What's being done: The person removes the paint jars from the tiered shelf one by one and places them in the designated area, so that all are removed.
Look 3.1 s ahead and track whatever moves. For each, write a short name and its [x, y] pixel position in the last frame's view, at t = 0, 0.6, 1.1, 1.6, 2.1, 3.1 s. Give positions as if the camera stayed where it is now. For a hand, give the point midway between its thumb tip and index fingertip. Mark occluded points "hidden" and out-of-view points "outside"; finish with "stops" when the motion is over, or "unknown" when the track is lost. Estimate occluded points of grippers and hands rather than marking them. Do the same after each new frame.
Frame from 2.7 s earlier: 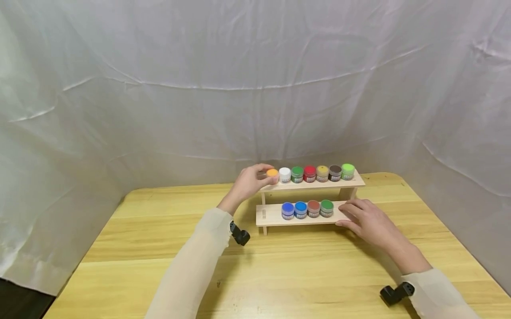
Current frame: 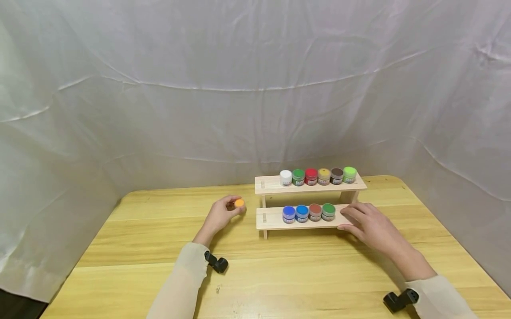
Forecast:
left hand: [244, 203] [246, 205] [246, 203] [243, 195] [250, 189] [287, 175]

